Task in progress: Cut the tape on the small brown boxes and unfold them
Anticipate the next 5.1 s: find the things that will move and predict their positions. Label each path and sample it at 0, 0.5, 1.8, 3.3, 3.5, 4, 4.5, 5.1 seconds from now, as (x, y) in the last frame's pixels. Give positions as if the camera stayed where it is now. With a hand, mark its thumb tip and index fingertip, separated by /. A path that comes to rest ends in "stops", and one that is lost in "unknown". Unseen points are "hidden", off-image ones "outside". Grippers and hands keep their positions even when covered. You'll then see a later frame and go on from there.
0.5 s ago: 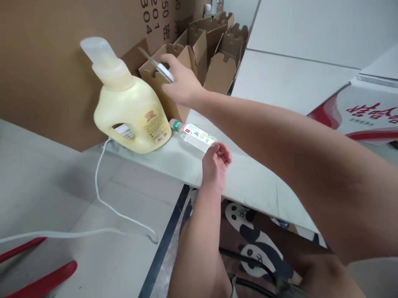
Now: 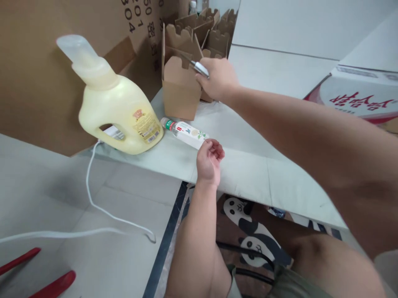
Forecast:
small brown cardboard box: (182, 79) (297, 174) (280, 171) (274, 127) (292, 144) (304, 162) (308, 165) (309, 163)
white utility knife: (198, 67) outside outside outside outside outside outside outside
left hand: (213, 141)/(218, 145) (238, 136)/(243, 134) (328, 193)/(293, 174) (302, 172)/(282, 163) (299, 183)/(290, 186) outside/(372, 187) (385, 200)/(392, 189) outside/(390, 179)
right hand: (199, 73)/(201, 77) outside/(373, 175) (380, 188)/(382, 182) (361, 191)/(353, 165) outside outside outside outside

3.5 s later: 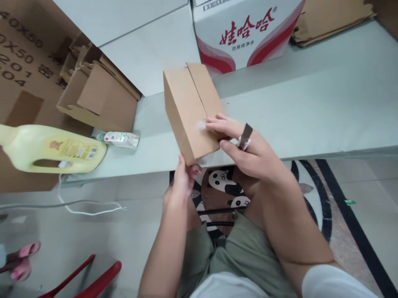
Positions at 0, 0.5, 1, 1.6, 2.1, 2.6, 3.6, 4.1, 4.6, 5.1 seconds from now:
small brown cardboard box: (194, 113) (195, 128) (214, 126) (215, 125) (213, 124) (214, 122) (218, 120) (219, 121) (220, 122) (199, 130)
white utility knife: (244, 138) (250, 137) (275, 117) (313, 123) (293, 124) (285, 127) (303, 130) (293, 126) (349, 130) (254, 128)
left hand: (182, 150)/(194, 152) (209, 148)/(209, 133) (220, 139)/(213, 129) (232, 137)/(223, 119) (236, 135)/(224, 119) (235, 135)/(224, 120) (234, 140)/(227, 128) (233, 141)/(227, 129) (229, 143)/(225, 130) (184, 167)/(184, 153)
right hand: (220, 144)/(200, 132) (224, 138)/(211, 135) (275, 103)/(278, 99) (262, 109)/(256, 112) (248, 118)/(242, 122) (245, 120)/(241, 127) (258, 118)/(255, 133) (250, 120)/(251, 133) (320, 102)/(302, 109) (233, 126)/(241, 111)

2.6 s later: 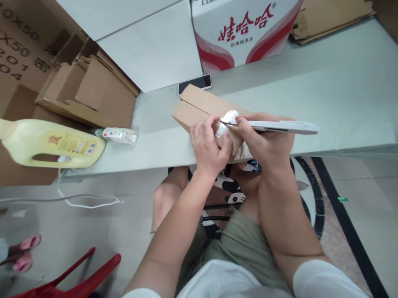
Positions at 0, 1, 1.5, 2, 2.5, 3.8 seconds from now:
small brown cardboard box: (210, 120) (214, 118) (214, 119) (215, 120) (196, 128) (192, 141)
white utility knife: (272, 126) (289, 128) (281, 125) (329, 129) (248, 126) (246, 110)
left hand: (229, 133)/(220, 118) (228, 138)/(222, 125) (227, 138)/(222, 127) (224, 140)/(220, 127) (181, 163)/(182, 150) (153, 161)/(159, 157)
right hand: (239, 118)/(235, 125) (251, 117)/(248, 131) (244, 119)/(244, 131) (307, 102)/(291, 109) (229, 124)/(237, 109) (236, 135)/(223, 130)

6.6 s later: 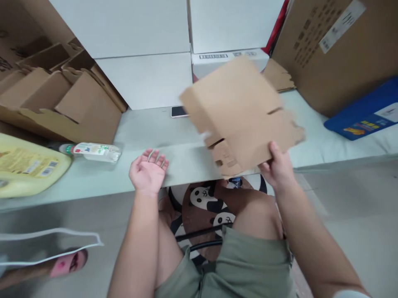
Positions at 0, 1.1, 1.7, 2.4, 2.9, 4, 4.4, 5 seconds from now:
small brown cardboard box: (239, 116) (276, 81) (276, 81) (276, 81) (276, 81) (276, 81) hidden hidden
small brown cardboard box: (78, 112) (78, 112) (78, 112) (164, 128) (179, 153) (172, 150) (178, 132) (179, 165)
white utility knife: hidden (222, 150) (152, 134) (186, 141) (215, 147) (221, 156) (214, 157) (214, 171)
left hand: (139, 155)/(149, 152) (126, 158)/(134, 156) (94, 168)/(97, 171) (71, 179)/(78, 181) (123, 164)/(124, 145) (125, 152)/(129, 147) (143, 147)/(158, 152) (149, 151)/(147, 140)
right hand: (268, 142)/(268, 144) (224, 142)/(226, 141) (145, 139)/(145, 132) (153, 123)/(146, 121) (206, 144)/(209, 135) (209, 150)/(206, 148) (200, 156)/(192, 141) (200, 173)/(196, 185)

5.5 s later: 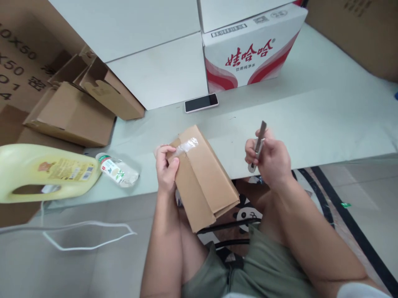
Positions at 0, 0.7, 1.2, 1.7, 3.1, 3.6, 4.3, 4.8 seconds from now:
small brown cardboard box: (202, 178) (233, 160) (233, 161) (233, 159) (184, 128) (203, 130) (206, 130) (206, 138)
white utility knife: (257, 147) (321, 125) (257, 165) (240, 168) (241, 137) (239, 126) stops
left hand: (178, 158)/(174, 152) (207, 168)/(202, 150) (206, 173)/(204, 156) (206, 172)/(203, 156) (160, 152)/(160, 154) (168, 149)/(168, 153) (178, 153)/(164, 138) (156, 155)/(167, 155)
right hand: (259, 133)/(258, 139) (292, 140)/(283, 118) (236, 169)/(234, 158) (236, 173)/(220, 162) (238, 153)/(240, 133) (224, 160)/(225, 136) (225, 156)/(226, 136) (243, 146)/(238, 135)

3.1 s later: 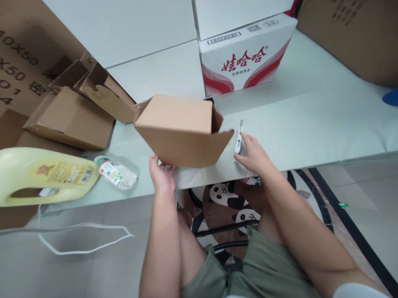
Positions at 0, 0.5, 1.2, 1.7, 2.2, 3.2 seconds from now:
small brown cardboard box: (182, 130) (200, 133) (203, 132) (203, 140) (205, 166) (209, 149)
white utility knife: (239, 139) (236, 129) stops
left hand: (158, 154)/(159, 156) (166, 151)/(166, 155) (176, 155)/(163, 141) (155, 157)/(166, 157) unknown
right hand: (235, 155)/(237, 135) (221, 161)/(222, 138) (222, 157)/(223, 138) (239, 147)/(234, 137) (254, 144)/(249, 142) (254, 146)/(259, 151)

